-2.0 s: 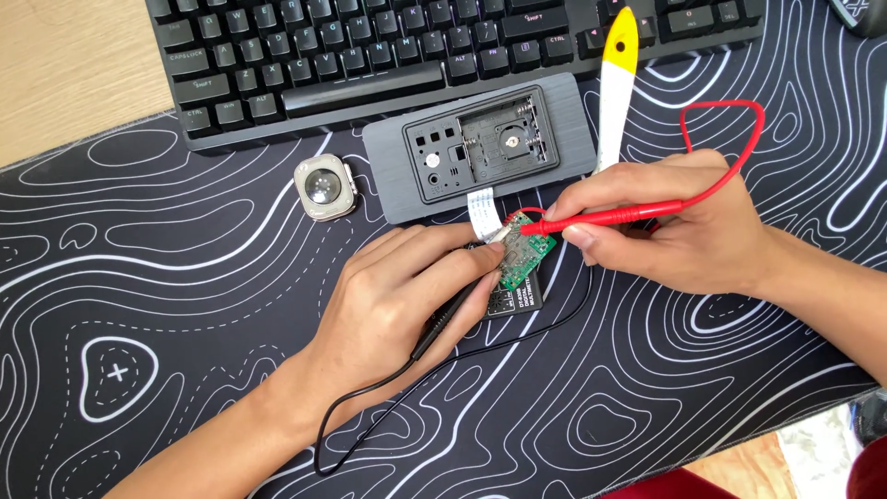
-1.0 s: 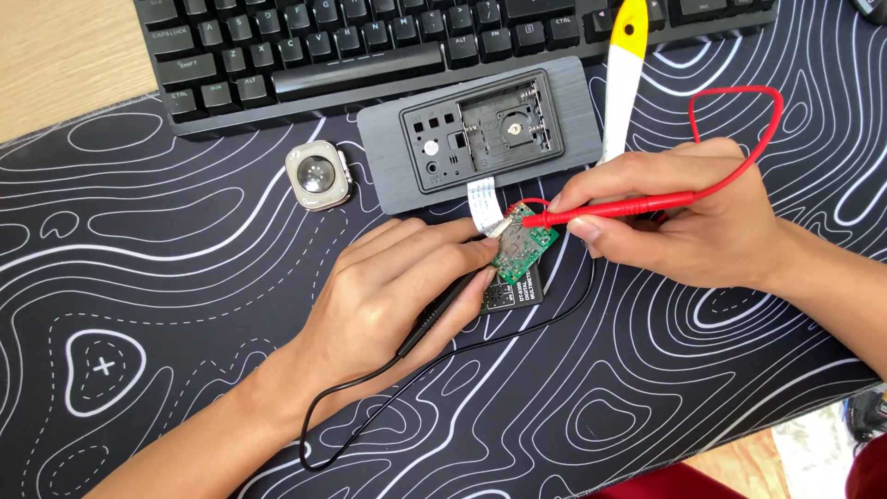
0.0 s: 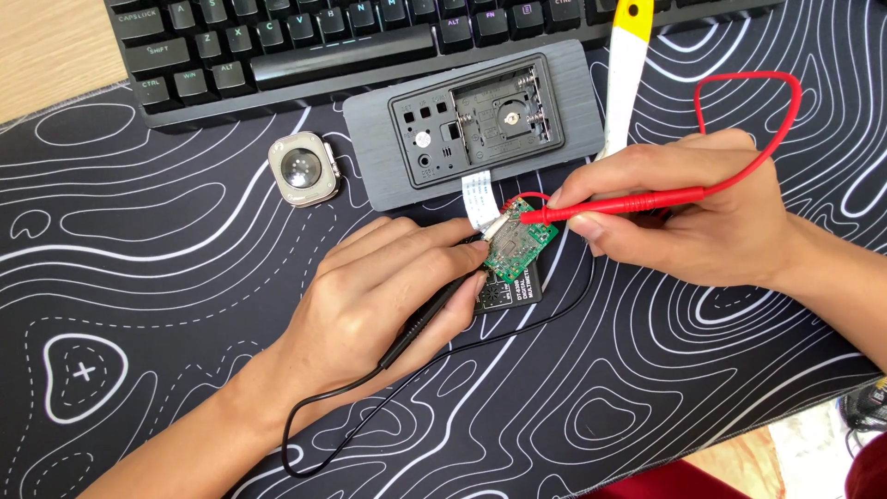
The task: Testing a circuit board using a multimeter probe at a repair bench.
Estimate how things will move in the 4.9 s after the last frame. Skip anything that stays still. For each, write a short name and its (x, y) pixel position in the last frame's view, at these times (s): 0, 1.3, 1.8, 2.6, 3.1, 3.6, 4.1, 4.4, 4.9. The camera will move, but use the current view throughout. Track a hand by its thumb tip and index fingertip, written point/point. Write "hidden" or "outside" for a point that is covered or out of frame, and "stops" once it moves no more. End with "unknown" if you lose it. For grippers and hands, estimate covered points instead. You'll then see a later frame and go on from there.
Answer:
red multimeter probe: (614, 205) (615, 208) (616, 207) (615, 206) (615, 203) (599, 179) stops
black multimeter probe: (423, 316) (428, 319) (429, 320) (431, 323) (434, 332) (432, 328) (432, 325) (434, 322) (439, 317)
right hand: (576, 227)/(561, 200) (573, 226)/(559, 202) (574, 226)/(560, 202) (574, 227)/(563, 200) (575, 223)/(562, 196) (566, 193)/(553, 193) (566, 187)/(550, 185) (566, 188)/(547, 190) (567, 193)/(544, 192)

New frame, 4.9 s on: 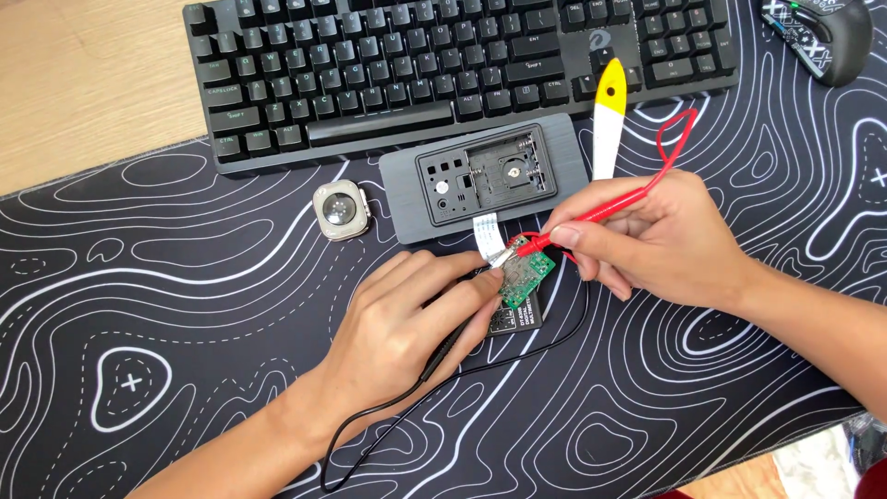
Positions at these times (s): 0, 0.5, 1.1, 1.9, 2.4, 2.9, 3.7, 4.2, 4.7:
red multimeter probe: (585, 219) (583, 223) (588, 221) (589, 222) (586, 238) (588, 239) (588, 240) (587, 231) (588, 218)
right hand: (560, 235)/(541, 235) (560, 239)/(541, 236) (565, 237)/(550, 230) (564, 238)/(548, 232) (562, 253)/(543, 242) (561, 253)/(542, 242) (560, 251)/(543, 242) (563, 246)/(546, 238) (559, 229)/(550, 234)

